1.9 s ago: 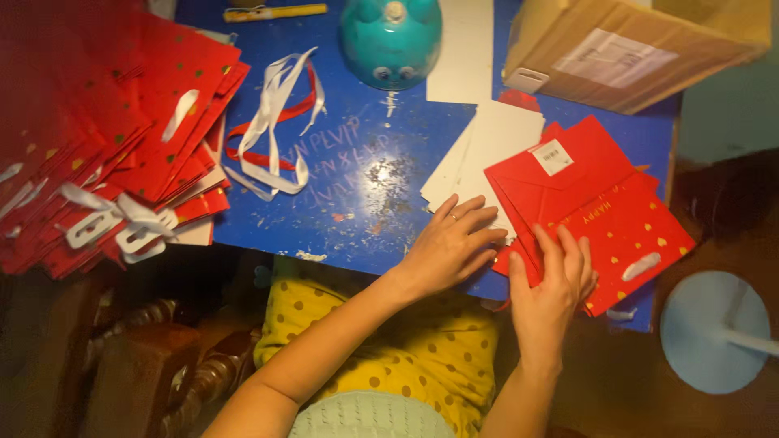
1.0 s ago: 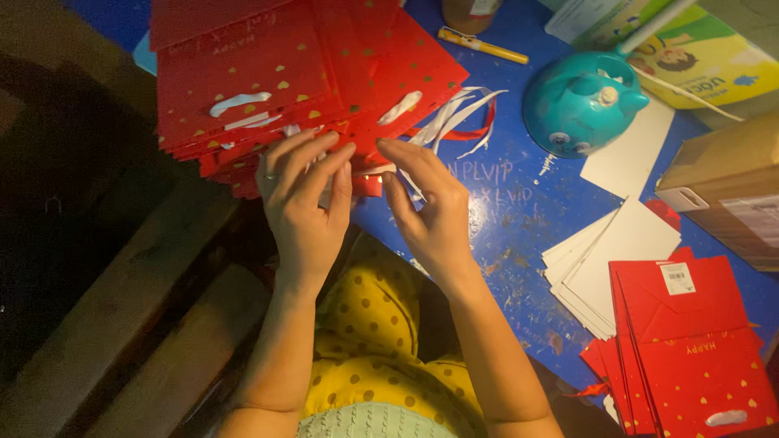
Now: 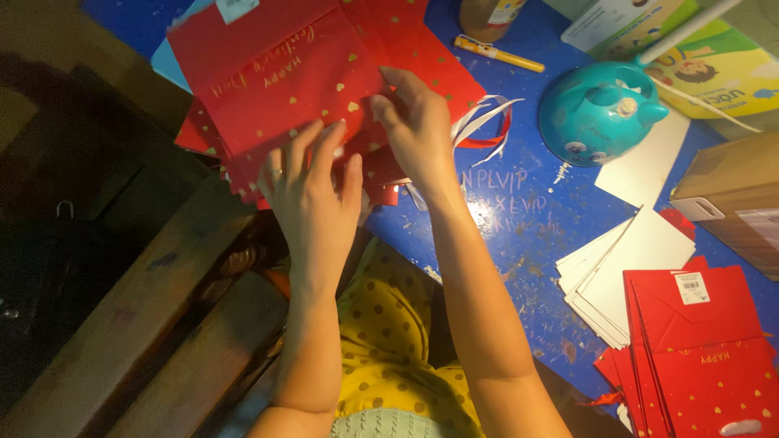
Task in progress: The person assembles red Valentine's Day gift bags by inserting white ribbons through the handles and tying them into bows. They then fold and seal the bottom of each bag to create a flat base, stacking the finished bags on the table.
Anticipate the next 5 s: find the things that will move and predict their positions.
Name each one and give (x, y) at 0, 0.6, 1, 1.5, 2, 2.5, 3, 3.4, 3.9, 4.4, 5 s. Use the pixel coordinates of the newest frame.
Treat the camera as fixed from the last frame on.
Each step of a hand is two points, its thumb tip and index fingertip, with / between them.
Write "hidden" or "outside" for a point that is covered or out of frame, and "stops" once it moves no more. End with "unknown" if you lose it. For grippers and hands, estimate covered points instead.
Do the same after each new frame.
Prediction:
red Valentine's gift bag: (278, 85) (525, 273) (516, 275) (518, 273) stops
left hand: (357, 157)/(342, 125) (503, 249)/(512, 233) (506, 254)/(517, 229) (512, 255)/(524, 234) (480, 238)/(505, 214) (503, 291)/(519, 249) (504, 295)/(517, 256) stops
right hand: (375, 96)/(382, 66) (620, 261)/(607, 249) (638, 220)/(630, 213) (622, 137)/(635, 129) (617, 145)/(626, 141) (538, 275)/(531, 279) (533, 277)/(524, 276) (541, 285)/(525, 277) (524, 279)/(526, 278) (522, 263)/(539, 252) (584, 310)/(592, 293)

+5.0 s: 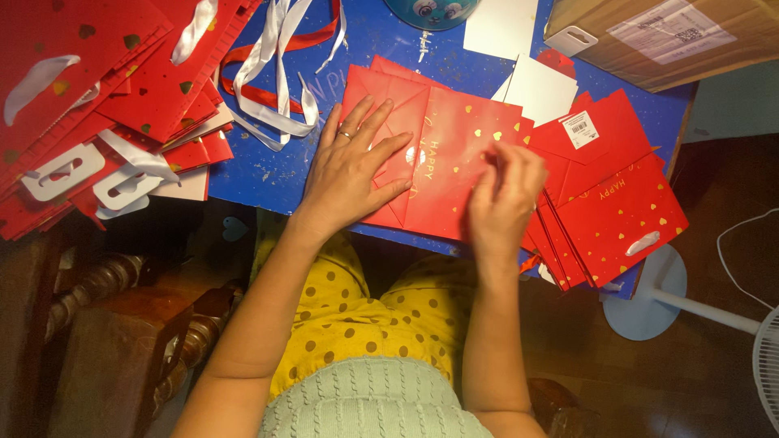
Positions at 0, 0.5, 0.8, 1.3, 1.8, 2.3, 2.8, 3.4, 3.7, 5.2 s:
red Valentine's gift bag: (424, 153) (425, 159) (436, 166) (589, 186) (604, 182) stops
red Valentine's gift bag: hidden hidden hidden (403, 170) (414, 172) (428, 161) (426, 155) (429, 148) (431, 144) (434, 144)
left hand: (406, 185)/(407, 139) (408, 181)/(408, 139) (425, 181)/(430, 155) (514, 233)/(530, 218) (500, 241)/(516, 218) (434, 158)/(432, 123) (433, 145)/(426, 119) (386, 134)/(396, 117) (397, 144)/(403, 123) (402, 154)/(416, 133)
right hand: (489, 169)/(492, 149) (503, 166)/(515, 155) (500, 181)/(514, 153) (625, 256)/(646, 232) (616, 251)/(644, 236) (485, 129)/(484, 111) outside (455, 120)/(453, 114) (439, 143)/(440, 134) (437, 170)/(438, 161)

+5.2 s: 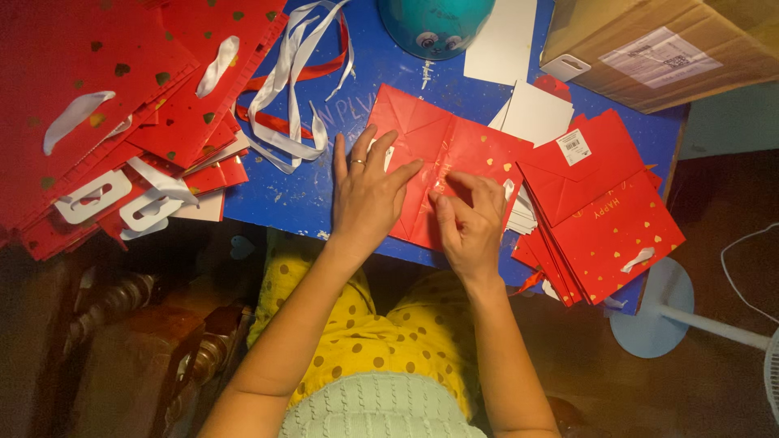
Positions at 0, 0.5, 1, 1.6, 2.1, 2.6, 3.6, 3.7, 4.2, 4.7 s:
red Valentine's gift bag: (436, 173) (434, 178) (411, 176) (559, 196) (608, 191) stops
red Valentine's gift bag: (67, 79) (67, 79) (67, 79) (67, 79) (67, 79) (67, 79) (67, 79) (67, 79) (33, 13) (34, 15)
left hand: (405, 183)/(419, 164) (413, 187)/(422, 162) (415, 194)/(415, 170) (481, 255)/(502, 250) (527, 288)/(551, 275) (486, 250)/(505, 235) (354, 163)/(316, 118) (340, 160)/(292, 116) (316, 151)/(253, 111) (322, 155)/(262, 117)
right hand: (439, 198)/(440, 189) (506, 210)/(527, 186) (474, 213)/(465, 204) (619, 259)/(612, 242) (650, 297)/(677, 285) (615, 257)/(617, 243) (358, 121)/(347, 103) (321, 106)/(308, 85) (182, 97)/(98, 11) (190, 87)/(111, 21)

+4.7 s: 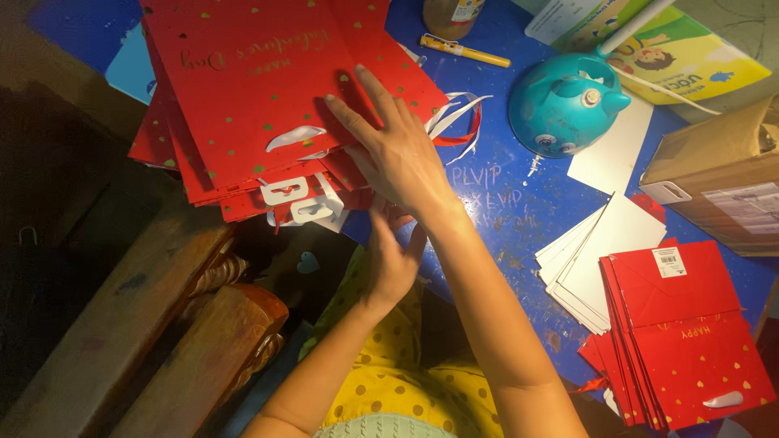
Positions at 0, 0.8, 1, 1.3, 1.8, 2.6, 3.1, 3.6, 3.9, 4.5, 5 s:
red Valentine's gift bag: (265, 75) (525, 176) (538, 226) (522, 241) stops
left hand: (427, 225)/(391, 182) (406, 227)/(382, 194) (424, 229)/(430, 204) (491, 250)/(505, 230) (500, 258)/(506, 229) (511, 271)/(504, 222) (511, 274)/(505, 222) (512, 275)/(505, 223) (511, 275)/(504, 225) (492, 265)/(502, 228) (491, 266)/(518, 237)
right hand: (353, 150)/(330, 100) (585, 250)/(584, 238) (614, 291)/(622, 273) (598, 274)/(608, 258) (575, 112)/(593, 98) (536, 237)/(535, 231) (525, 240)/(529, 235) (519, 246)/(523, 241) (518, 249)/(522, 241) (515, 263)/(517, 248) (520, 261)/(527, 238)

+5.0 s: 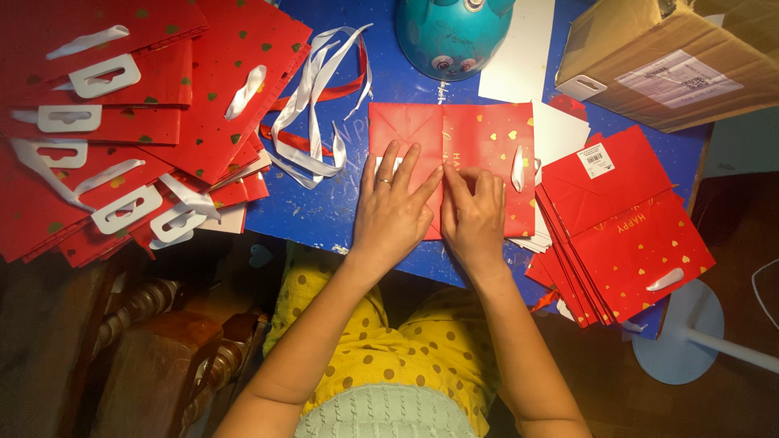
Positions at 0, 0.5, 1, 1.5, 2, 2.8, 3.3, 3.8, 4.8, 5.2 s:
red Valentine's gift bag: (450, 170) (451, 171) (451, 171) (451, 171) (451, 182) (651, 198) (626, 207) stops
red Valentine's gift bag with hang tag: (88, 32) (88, 32) (88, 32) (88, 32) (88, 32) (88, 32) (88, 32) (88, 32) outside outside
left hand: (422, 204)/(440, 166) (422, 204)/(434, 178) (420, 201)/(420, 195) (419, 202)/(421, 194) (417, 201)/(422, 192) (475, 240)/(488, 226) (468, 240)/(478, 228) (391, 188)/(393, 168) (355, 169)/(314, 135) (357, 170)/(321, 136)
right hand: (448, 190)/(448, 165) (451, 194)/(444, 181) (504, 193)/(520, 172) (509, 201)/(548, 169) (522, 214)/(522, 210) (706, 292)/(689, 293) (688, 300)/(691, 293) (494, 214)/(486, 210) (229, 29)/outside (259, 28)/outside

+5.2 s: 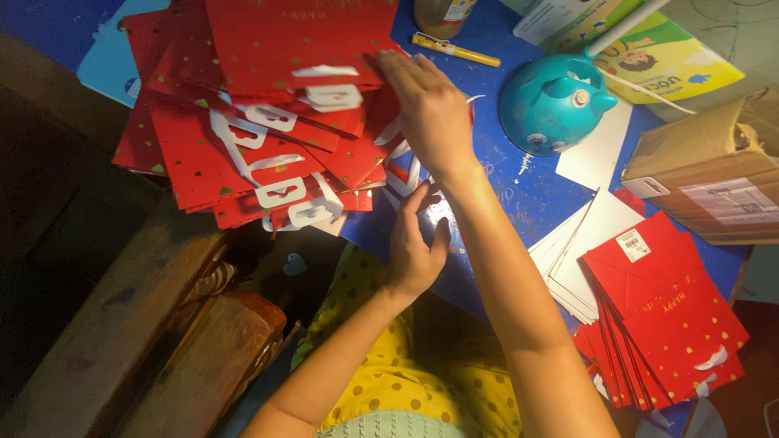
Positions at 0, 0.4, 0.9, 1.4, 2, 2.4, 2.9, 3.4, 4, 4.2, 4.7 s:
red Valentine's gift bag with hang tag: (302, 43) (516, 256) (539, 234) (537, 245) (525, 245) (518, 246) stops
left hand: (445, 221)/(425, 185) (433, 231)/(407, 203) (476, 241)/(464, 230) (479, 247)/(461, 193) (481, 252)/(478, 204) (473, 248)/(478, 209) (487, 264)/(487, 234) (491, 258)/(483, 233) (493, 258)/(484, 233) (492, 257)/(486, 230) (491, 260)/(500, 229)
right hand: (407, 92)/(387, 50) (564, 207)/(571, 176) (598, 277)/(598, 258) (602, 209)/(608, 205) (532, 105)/(548, 109) (554, 189)/(552, 197) (534, 237)/(518, 243) (512, 242)/(520, 244) (507, 243)/(524, 245) (509, 239)/(525, 240) (511, 235)/(526, 232)

